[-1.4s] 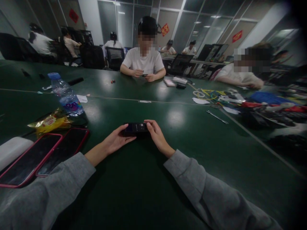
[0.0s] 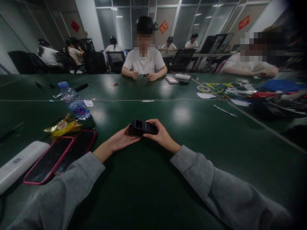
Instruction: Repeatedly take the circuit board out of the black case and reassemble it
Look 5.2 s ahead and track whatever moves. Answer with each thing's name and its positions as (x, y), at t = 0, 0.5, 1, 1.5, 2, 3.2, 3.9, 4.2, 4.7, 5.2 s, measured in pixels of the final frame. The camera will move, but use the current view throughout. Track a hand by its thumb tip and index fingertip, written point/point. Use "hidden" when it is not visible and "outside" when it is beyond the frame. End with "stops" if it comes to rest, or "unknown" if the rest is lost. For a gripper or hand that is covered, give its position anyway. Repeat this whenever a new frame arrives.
black plastic case: (144, 127) (150, 120) (155, 118) (152, 121) (149, 122) (144, 132) (140, 129) stops
right hand: (145, 136)/(147, 123) (152, 126)/(155, 117) (159, 120)/(157, 116) (154, 125)/(155, 117) (152, 128)/(154, 118) (145, 139)/(144, 126) (150, 126)/(148, 123) stops

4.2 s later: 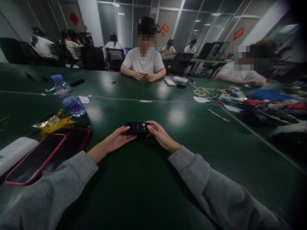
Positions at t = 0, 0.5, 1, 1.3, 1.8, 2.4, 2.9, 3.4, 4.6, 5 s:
black plastic case: (137, 128) (138, 127) (138, 127) (137, 128) (138, 127) (140, 128) (140, 128) (143, 124) (146, 120) (144, 122)
right hand: (148, 126)/(145, 124) (149, 126)/(146, 124) (148, 126)/(146, 124) (147, 128)/(145, 124) (148, 127)/(145, 124) (142, 136)/(144, 121) (143, 135)/(143, 123) (145, 131)/(147, 121) (148, 128)/(151, 118) (147, 128)/(148, 119)

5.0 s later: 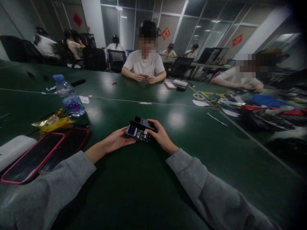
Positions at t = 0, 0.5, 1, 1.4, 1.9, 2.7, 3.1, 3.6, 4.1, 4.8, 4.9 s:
left hand: (130, 130)/(134, 127) (130, 130)/(134, 127) (129, 130)/(134, 128) (129, 130)/(133, 126) (130, 130)/(133, 127) (135, 140)/(129, 122) (134, 144)/(132, 124) (134, 141)/(133, 126) (133, 141)/(130, 127) stops
right hand: (146, 130)/(148, 121) (149, 127)/(147, 121) (145, 133)/(146, 122) (143, 141)/(145, 122) (141, 143)/(145, 120) (142, 144)/(143, 121) (142, 144)/(143, 121) (143, 141)/(142, 123) (144, 140)/(143, 123) stops

